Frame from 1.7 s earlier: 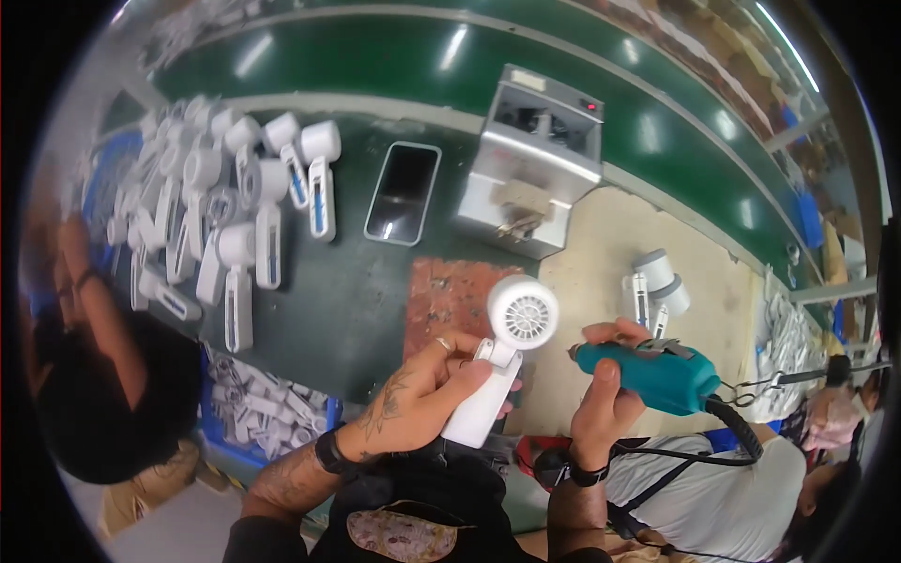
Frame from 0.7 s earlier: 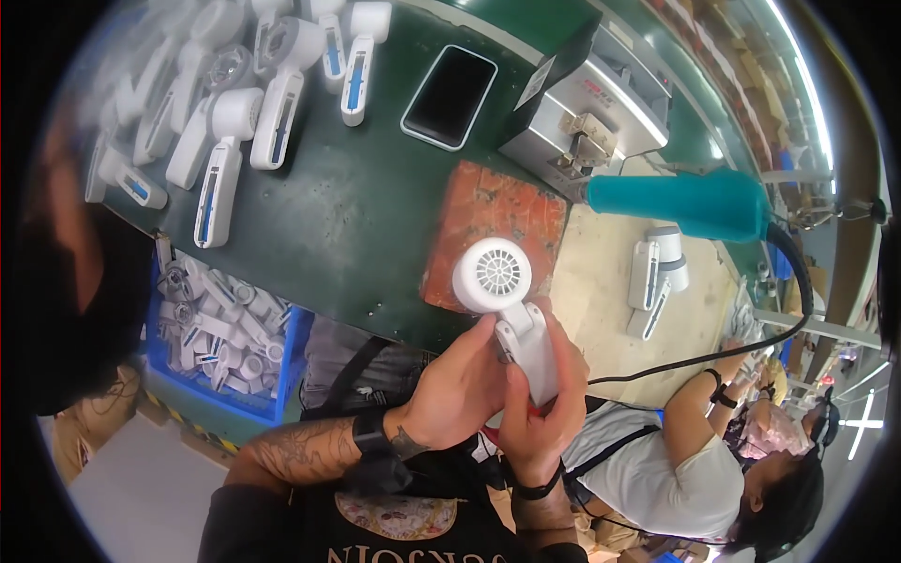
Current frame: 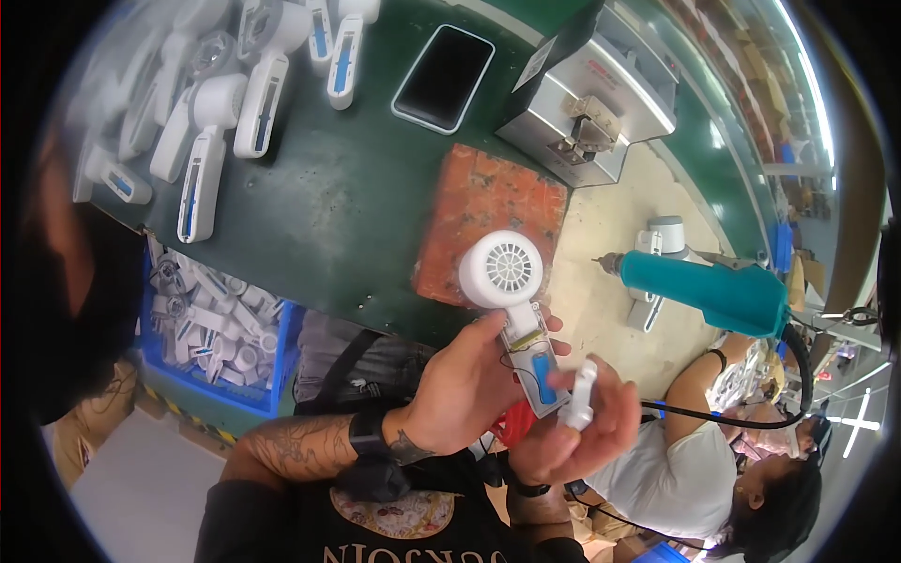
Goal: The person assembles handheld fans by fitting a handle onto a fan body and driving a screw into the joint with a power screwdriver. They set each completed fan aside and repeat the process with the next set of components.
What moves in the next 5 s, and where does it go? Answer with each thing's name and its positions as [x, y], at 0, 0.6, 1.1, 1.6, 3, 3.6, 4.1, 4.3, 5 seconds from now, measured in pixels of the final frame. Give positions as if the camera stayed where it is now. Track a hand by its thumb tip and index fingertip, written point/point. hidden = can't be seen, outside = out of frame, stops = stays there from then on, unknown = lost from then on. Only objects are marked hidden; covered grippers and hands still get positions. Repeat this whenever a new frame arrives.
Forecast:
teal power screwdriver: [704, 291] [704, 291] [704, 291] [704, 291] [704, 291] [704, 291] [704, 291] [704, 291] [713, 336]
white handheld fan: [518, 312] [516, 311] [517, 306] [511, 306] [511, 307] [480, 300] [482, 285] [468, 271] [556, 259]
white fan handle cover: [579, 396] [519, 390] [504, 394] [528, 396] [521, 357] [489, 354] [483, 337] [473, 334] hidden
left hand: [497, 312]/[549, 308] [496, 309]/[548, 310] [490, 301]/[543, 303] [484, 300]/[537, 303] [475, 297]/[538, 301] [490, 327]/[510, 292] [482, 303]/[501, 262] [481, 296]/[490, 258] [538, 267]/[557, 233]
right hand: [552, 419]/[613, 366] [522, 378]/[555, 344] [497, 386]/[530, 365] [499, 388]/[531, 361] [503, 363]/[552, 322] [487, 400]/[526, 355] [475, 375]/[497, 366] [489, 381]/[524, 357] [702, 335]/[675, 282]

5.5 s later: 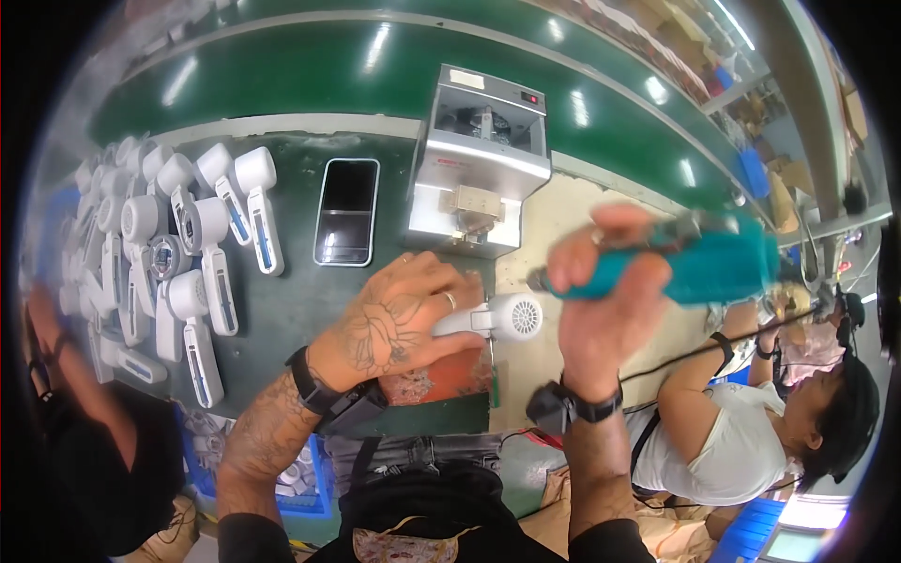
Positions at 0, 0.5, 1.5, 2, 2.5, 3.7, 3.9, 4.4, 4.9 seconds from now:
teal power screwdriver: [673, 267] [557, 169] [582, 244] [573, 176] [614, 308] [643, 425] [651, 433] [654, 443] [647, 364]
white handheld fan: [486, 320] [475, 311] [483, 311] [483, 310] [483, 307] [93, 227] hidden hidden hidden
white handheld fan: [600, 271] [600, 271] [600, 271] [600, 271] [600, 271] [600, 271] [600, 271] [600, 271] [581, 300]
left hand: [472, 334]/[478, 296] [468, 332]/[469, 290] [475, 331]/[471, 288] [466, 321]/[471, 287] [462, 323]/[470, 291] [109, 252]/[100, 234] [80, 223]/[69, 212] [598, 288]/[565, 269] [563, 313]/[560, 292]
right hand: [667, 273]/[598, 212] [525, 165]/[499, 172] [543, 253]/[521, 247] [536, 162]/[508, 167] [593, 320]/[551, 274] [658, 442]/[610, 382] [640, 444]/[598, 385] [618, 462]/[602, 404] [631, 382]/[605, 329]

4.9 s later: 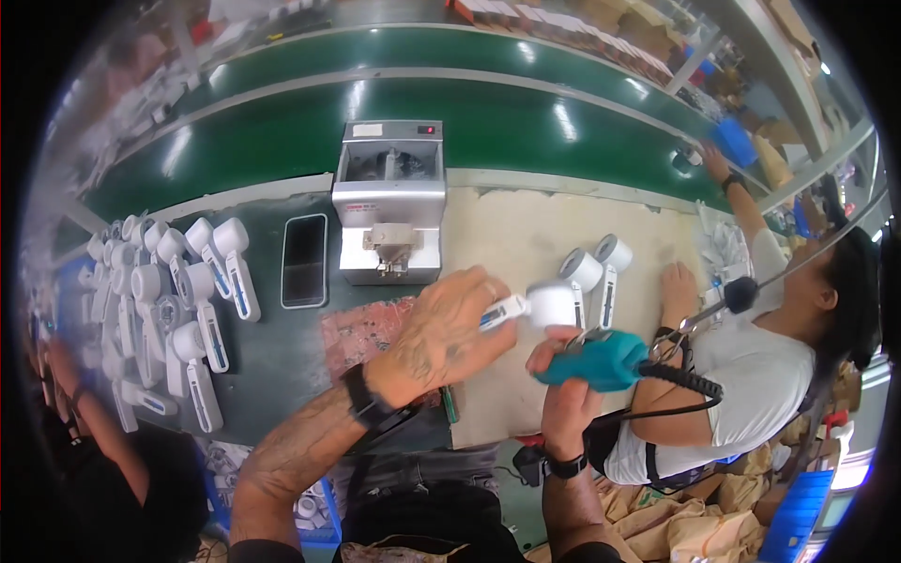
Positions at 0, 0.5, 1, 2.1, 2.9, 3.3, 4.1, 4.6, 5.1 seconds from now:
teal power screwdriver: [594, 362] [588, 306] [430, 191] [461, 263] [462, 253] [476, 312] [595, 381] [578, 407] [553, 399]
white handheld fan: [521, 307] [413, 337] [407, 336] [404, 334] [402, 337] [400, 333] [414, 342] [186, 308] [119, 328]
left hand: [506, 323]/[500, 303] [405, 344]/[406, 319] [410, 355]/[407, 316] [409, 352]/[405, 309] [400, 349]/[401, 311] [400, 347]/[405, 312] [408, 357]/[404, 321] [174, 318]/[218, 315] [112, 330]/[140, 321]
right hand: [578, 383]/[555, 332] [578, 327]/[517, 260] [380, 194]/[386, 197] [411, 278]/[421, 276] [411, 260]/[412, 243] [435, 330]/[434, 292] [629, 390]/[559, 342] [572, 434]/[541, 374] [553, 431]/[519, 364]

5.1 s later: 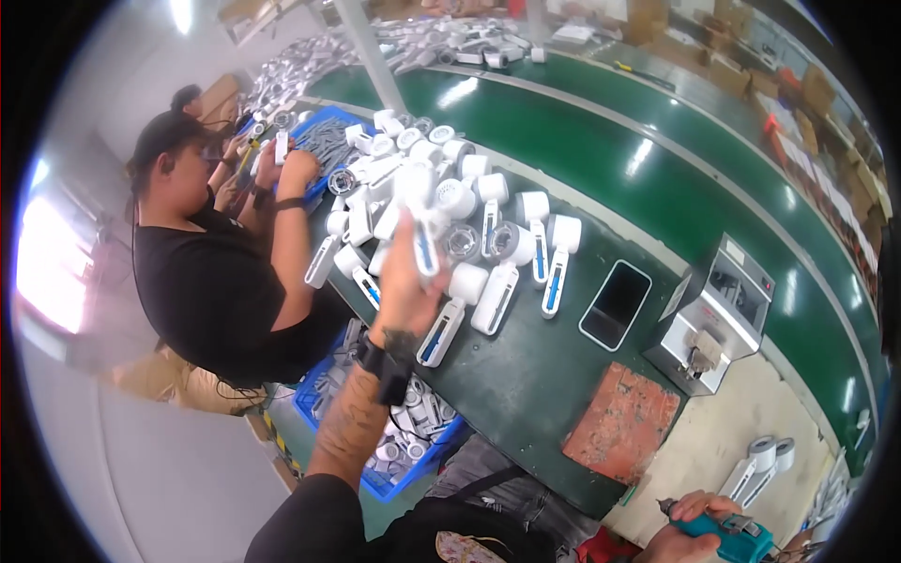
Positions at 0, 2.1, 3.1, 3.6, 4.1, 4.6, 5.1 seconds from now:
teal power screwdriver: [721, 532] [763, 454] [794, 399] [768, 361] [764, 411] [764, 393] [772, 353]
white handheld fan: [749, 466] [668, 439] [669, 433] [664, 420] stops
left hand: [404, 211]/[439, 228] [652, 447]/[667, 424] [652, 441]/[669, 416] [652, 436]/[668, 403] [653, 440]/[670, 407] [654, 438]/[669, 406] [652, 424]/[669, 403]
right hand: [711, 551]/[716, 497] [753, 460]/[740, 412] [785, 391]/[765, 352] [751, 351]/[734, 341] [745, 403]/[728, 386] [751, 378]/[728, 375] [758, 339]/[740, 333]

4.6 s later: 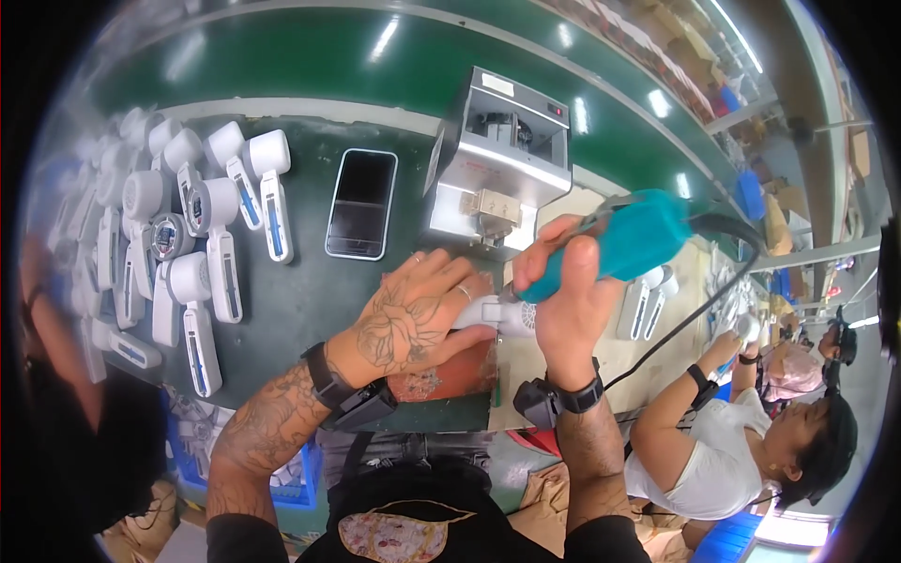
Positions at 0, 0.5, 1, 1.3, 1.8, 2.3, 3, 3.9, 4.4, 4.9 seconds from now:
teal power screwdriver: [612, 246] [606, 195] [632, 313] [626, 309] [657, 439] [635, 425] [650, 425] [653, 334] [652, 342] [686, 308]
white handheld fan: [494, 314] [493, 311] [489, 312] [493, 310] [390, 292] hidden hidden hidden hidden hidden
white handheld fan: [638, 300] [638, 300] [638, 300] [638, 300] [638, 300] [638, 300] [619, 289] [502, 341] [496, 335] [507, 326]
left hand: [488, 334]/[486, 290] [476, 321]/[484, 286] [475, 325]/[485, 292] [480, 322]/[490, 288] [361, 324]/[357, 266] [169, 171]/[174, 133] [617, 296]/[609, 282] [486, 351]/[492, 321] [492, 352]/[494, 321] [491, 332]/[489, 307]
right hand: [586, 237]/[547, 234] [578, 185]/[542, 180] [612, 331]/[563, 281] [595, 321]/[559, 296] [685, 473]/[647, 404] [612, 449]/[580, 398] [633, 441]/[610, 395] [653, 358]/[591, 286] [632, 368]/[581, 288] [679, 326]/[615, 237]

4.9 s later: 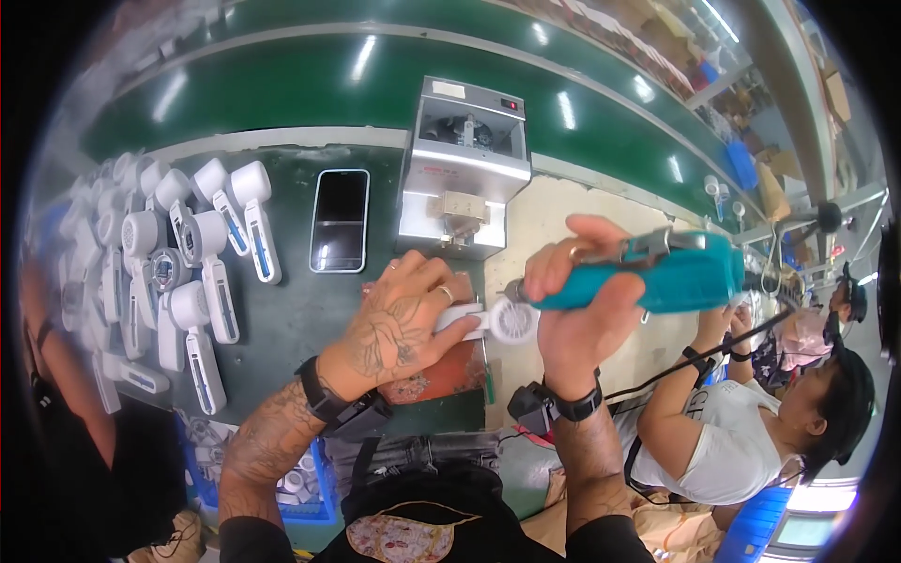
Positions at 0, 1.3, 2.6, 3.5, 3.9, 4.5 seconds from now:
teal power screwdriver: [648, 277] [576, 263] [600, 297] [655, 374] [626, 399] [651, 422]
white handheld fan: [486, 322] [470, 319] [464, 317] [483, 347] [135, 297] hidden
left hand: [469, 329]/[465, 306] [466, 342]/[460, 303] [455, 332]/[461, 295] [458, 361]/[458, 319] [140, 319]/[184, 315] [89, 236]/[84, 208]
right hand: [636, 295]/[568, 218] [525, 276]/[506, 257] [571, 314]/[532, 271] [653, 393]/[597, 345] [629, 430]/[588, 366] [634, 453]/[608, 388]

